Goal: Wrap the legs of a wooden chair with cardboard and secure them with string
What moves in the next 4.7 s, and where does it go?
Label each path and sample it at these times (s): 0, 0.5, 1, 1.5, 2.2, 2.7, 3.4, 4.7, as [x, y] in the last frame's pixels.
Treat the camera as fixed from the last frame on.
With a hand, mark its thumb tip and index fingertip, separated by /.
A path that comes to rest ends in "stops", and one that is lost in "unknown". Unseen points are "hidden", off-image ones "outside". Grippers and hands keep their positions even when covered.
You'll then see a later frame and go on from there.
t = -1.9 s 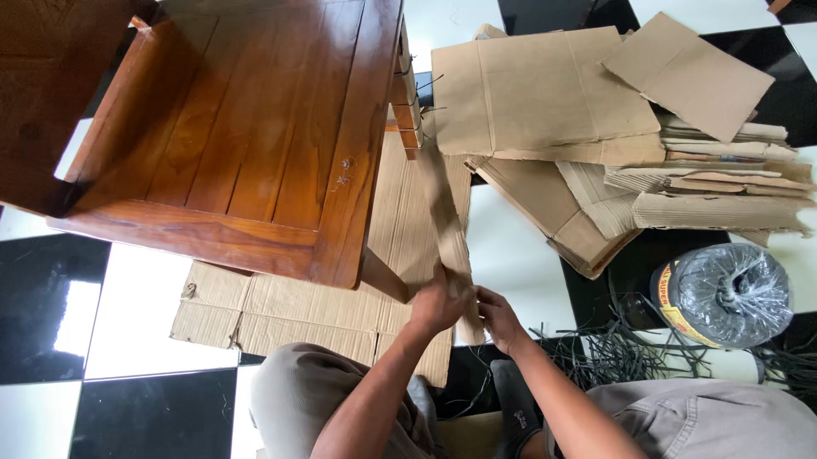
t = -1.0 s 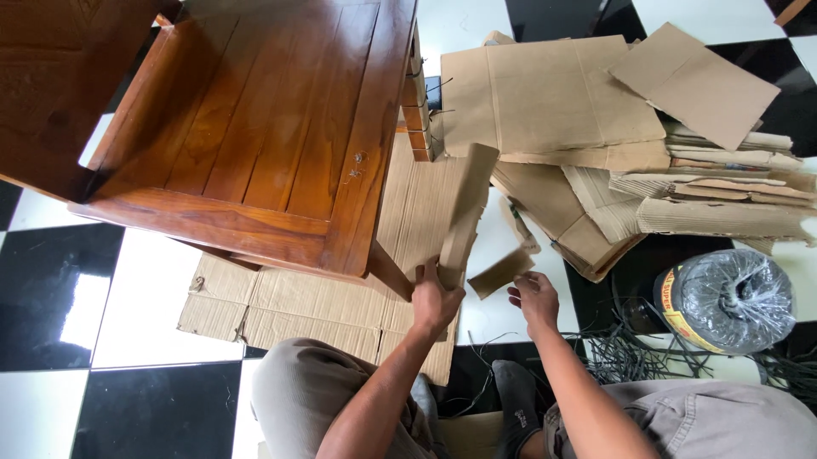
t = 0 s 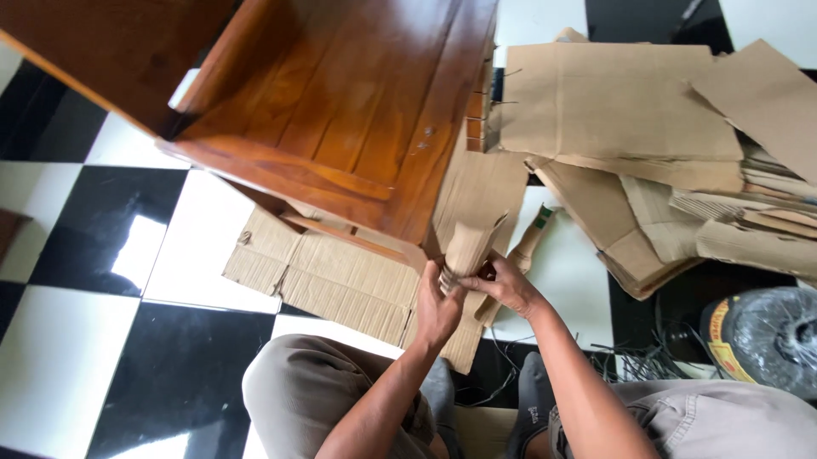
folded brown cardboard strip: [466, 255] [417, 260] [419, 256] [422, 256] [422, 240] [422, 240] [422, 240] [408, 249]
piece of black string: hidden hidden hidden hidden [483, 315] [491, 311] [471, 283] [423, 243]
left hand: [470, 285]/[457, 259] [421, 274]/[407, 262] [421, 273]/[409, 252] [435, 284]/[414, 269] [465, 312]/[458, 308] [474, 308]/[472, 300] [465, 267]/[470, 266] [414, 255]/[377, 227]
right hand: [457, 283]/[463, 256] [430, 268]/[448, 231] [427, 266]/[448, 231] [470, 260]/[475, 252] [496, 336]/[499, 339] [501, 291]/[502, 294] [476, 276]/[468, 281] [417, 244]/[420, 233]

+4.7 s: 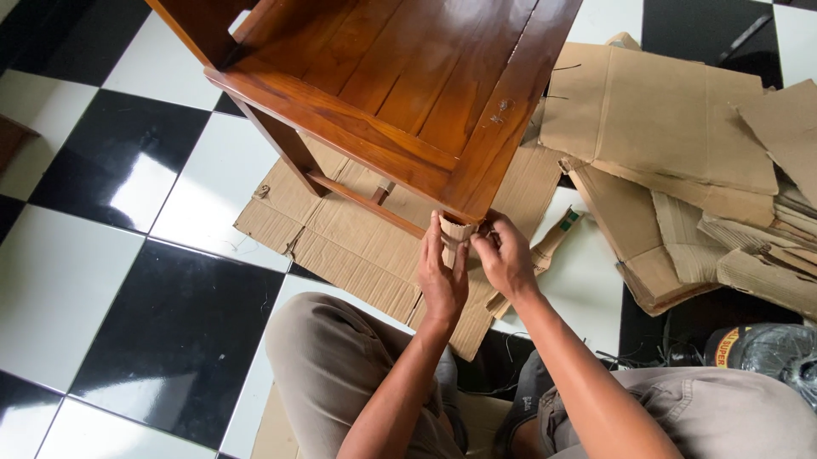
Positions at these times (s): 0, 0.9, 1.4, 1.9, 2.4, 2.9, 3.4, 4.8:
piece of black string: [477, 235] [451, 229] [440, 225] [437, 218] [435, 223] [446, 229] [460, 234] [453, 240]
left hand: [465, 245]/[434, 212] [471, 235]/[439, 207] [431, 208]/[443, 204] [440, 195]/[436, 183] [423, 215]/[422, 217] [442, 233]/[445, 235] [451, 236]/[450, 238] [464, 247]/[463, 244]
right hand: [471, 235]/[474, 225] [458, 233]/[477, 211] [446, 233]/[473, 213] [442, 232]/[464, 213] [440, 228]/[468, 211] [447, 226]/[472, 209] [473, 245]/[467, 242] [458, 238]/[458, 243]

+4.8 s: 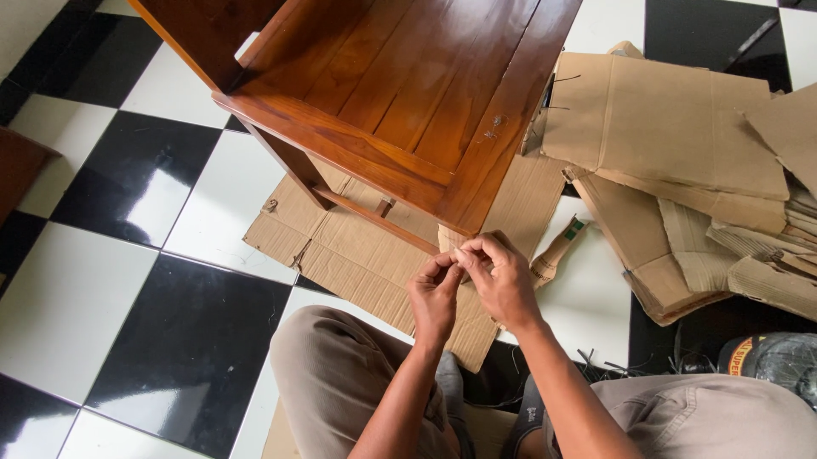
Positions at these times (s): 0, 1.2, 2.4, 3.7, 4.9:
piece of black string: [456, 254] [470, 265] [462, 257] stops
left hand: [466, 260]/[466, 257] [466, 256]/[466, 262] [465, 262]/[462, 266] [458, 259]/[465, 247] [453, 252]/[449, 253]
right hand: [460, 252]/[460, 257] [484, 275]/[486, 277] [474, 264]/[467, 262] [464, 260]/[465, 261] [479, 251]/[479, 235]

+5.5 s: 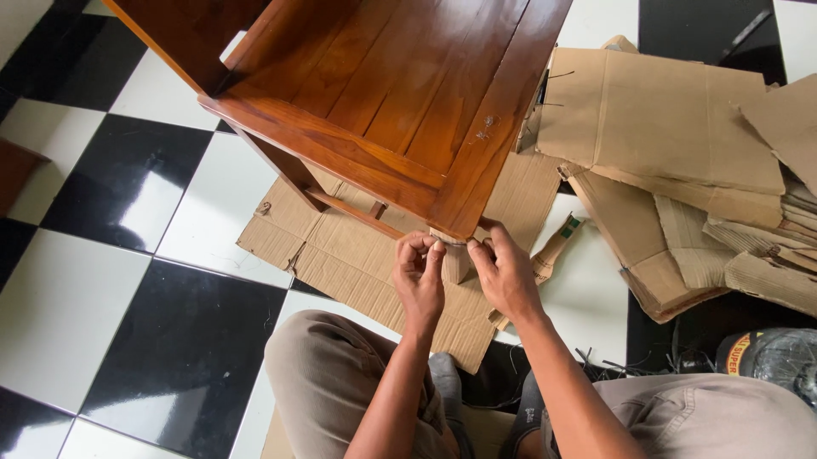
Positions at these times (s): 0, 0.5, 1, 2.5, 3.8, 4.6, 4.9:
left hand: [438, 242]/[438, 245] [441, 249]/[440, 251] [461, 264]/[463, 264] [460, 267]/[460, 270] [460, 251]/[462, 250] stops
right hand: [474, 245]/[475, 227] [476, 251]/[474, 252] [476, 236]/[478, 238] [473, 254]/[459, 248] [473, 250]/[469, 252] [470, 254]/[483, 257] [472, 251]/[475, 254]

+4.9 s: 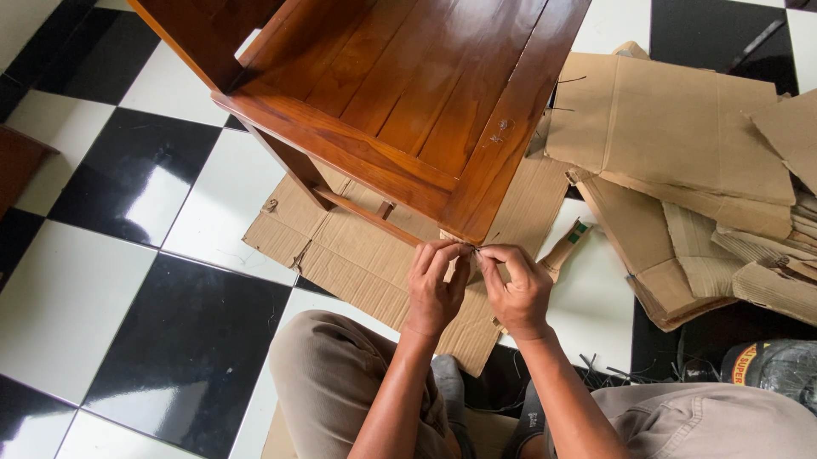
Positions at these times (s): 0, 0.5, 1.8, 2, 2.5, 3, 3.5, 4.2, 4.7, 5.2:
left hand: [467, 252]/[467, 252] [466, 253]/[469, 253] [460, 253]/[460, 251] [457, 251]/[457, 247] [451, 249]/[453, 245] [475, 261]/[472, 259] [482, 258]/[480, 258] [472, 253]/[470, 257] [469, 256]/[470, 258] [470, 266]/[471, 271]
right hand: [481, 252]/[484, 255] [482, 251]/[473, 250] [481, 258]/[481, 255] [492, 254]/[494, 253] [493, 256]/[497, 257] [490, 264]/[489, 261] [475, 276]/[474, 275] [470, 284]/[464, 292] [463, 288]/[463, 293] [506, 289]/[504, 289]

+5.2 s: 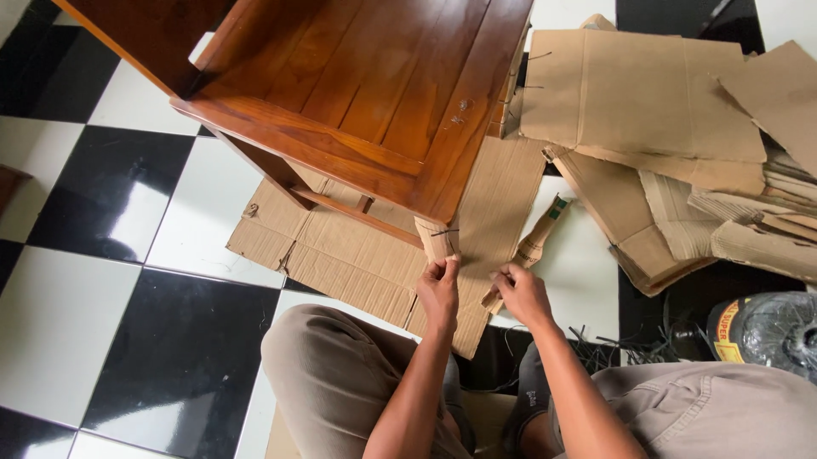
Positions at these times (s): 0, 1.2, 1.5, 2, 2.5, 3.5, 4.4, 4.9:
piece of black string: hidden [577, 337] [559, 331] [562, 303] [511, 284] [483, 266] [417, 235] [416, 261]
left hand: [457, 259]/[459, 264] [536, 339]/[529, 335] [534, 336]/[529, 331] [565, 308]/[563, 310] [481, 274]/[481, 280] [439, 269]/[438, 270] [399, 240]/[399, 244] [411, 259]/[411, 263]
right hand: [496, 279]/[494, 279] [595, 352]/[595, 342] [590, 333]/[590, 333] [572, 287]/[567, 282] [542, 292]/[540, 299] [521, 263]/[521, 269] [470, 226]/[471, 236] [466, 246]/[460, 242]

